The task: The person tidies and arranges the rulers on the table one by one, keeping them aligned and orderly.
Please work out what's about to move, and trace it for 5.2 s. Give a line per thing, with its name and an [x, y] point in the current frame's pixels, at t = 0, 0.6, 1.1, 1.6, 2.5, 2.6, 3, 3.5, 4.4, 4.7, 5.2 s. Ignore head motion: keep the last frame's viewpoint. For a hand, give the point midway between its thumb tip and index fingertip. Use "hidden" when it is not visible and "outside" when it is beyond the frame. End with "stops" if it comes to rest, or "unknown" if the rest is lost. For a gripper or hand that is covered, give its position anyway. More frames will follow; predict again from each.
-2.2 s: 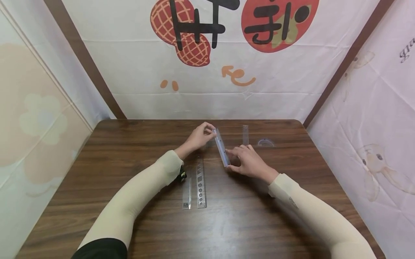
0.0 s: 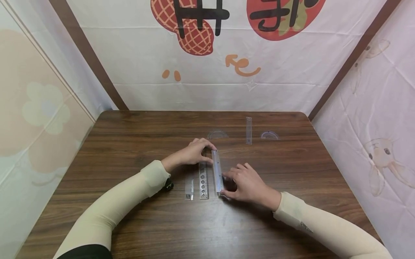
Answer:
left hand: [207, 157] [206, 161] [206, 161] [205, 161] [205, 161] [205, 161] [205, 161] [205, 161] [206, 159] [208, 155] [215, 146]
right hand: [214, 184] [212, 187] [211, 188] [211, 188] [211, 189] [211, 188] [210, 189] [210, 189] [212, 188] [213, 187] [222, 172]

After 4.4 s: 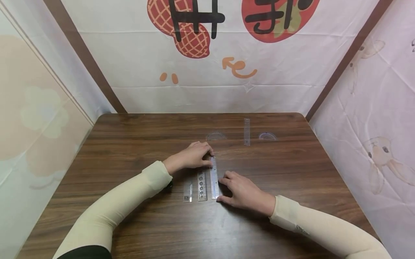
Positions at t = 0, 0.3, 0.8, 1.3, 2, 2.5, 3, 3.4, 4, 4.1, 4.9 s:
left hand: [205, 160] [206, 157] [213, 147] [221, 139] [227, 134] [227, 131] [226, 128] [226, 127] [229, 125] stops
right hand: [210, 190] [212, 189] [221, 173] [232, 155] [239, 140] [238, 139] [237, 139] [235, 142] stops

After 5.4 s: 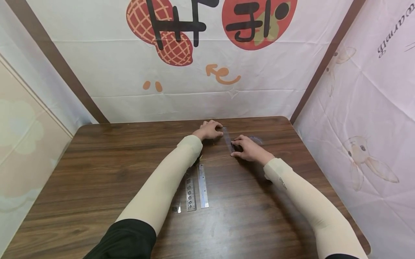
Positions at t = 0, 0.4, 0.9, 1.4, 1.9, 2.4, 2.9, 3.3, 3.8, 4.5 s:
clear frosted ruler: [228, 140] [227, 140] [225, 139] [224, 139] [220, 140] [217, 147] [216, 156] [217, 164] [217, 169] [216, 178]
left hand: [214, 130] [212, 129] [210, 126] [208, 125] [205, 125] [201, 132] [200, 139] [202, 146] [204, 150] [204, 162]
right hand: [223, 148] [223, 148] [222, 149] [220, 150] [217, 153] [214, 161] [214, 169] [214, 176] [213, 183] [212, 193]

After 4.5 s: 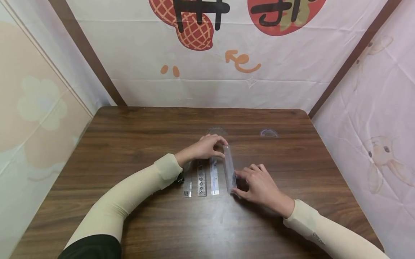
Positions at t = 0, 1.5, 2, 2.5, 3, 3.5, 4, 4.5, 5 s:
clear frosted ruler: [230, 168] [226, 173] stops
left hand: [218, 151] [215, 156] [216, 156] [216, 155] [216, 152] [207, 138] [201, 133] [204, 132] [205, 133]
right hand: [225, 182] [221, 186] [222, 186] [222, 186] [221, 183] [224, 152] [219, 138] [215, 134] [213, 134]

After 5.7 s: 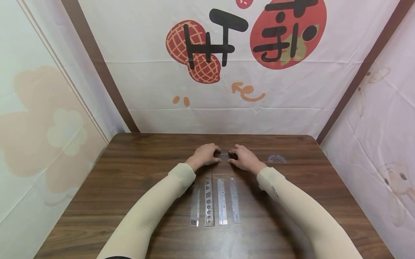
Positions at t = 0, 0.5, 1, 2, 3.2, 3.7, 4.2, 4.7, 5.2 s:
clear plastic protractor: [224, 156] [224, 157] [224, 156] [224, 156] [225, 158] [228, 163] [233, 167] [240, 173] [247, 182]
left hand: [213, 156] [213, 156] [213, 156] [213, 155] [216, 158] [219, 163] [223, 167] [230, 172] [237, 180]
right hand: [220, 157] [220, 158] [220, 157] [220, 157] [223, 160] [227, 164] [231, 168] [238, 173] [245, 181]

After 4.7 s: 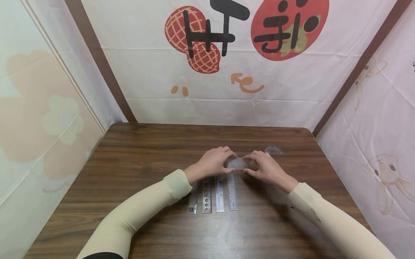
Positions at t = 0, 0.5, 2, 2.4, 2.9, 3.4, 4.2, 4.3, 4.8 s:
clear plastic protractor: [238, 164] [245, 173] [252, 193] stops
left hand: [227, 163] [234, 172] [237, 194] [236, 195] [236, 194] [236, 194] [237, 193] stops
right hand: [235, 165] [243, 173] [249, 194] stops

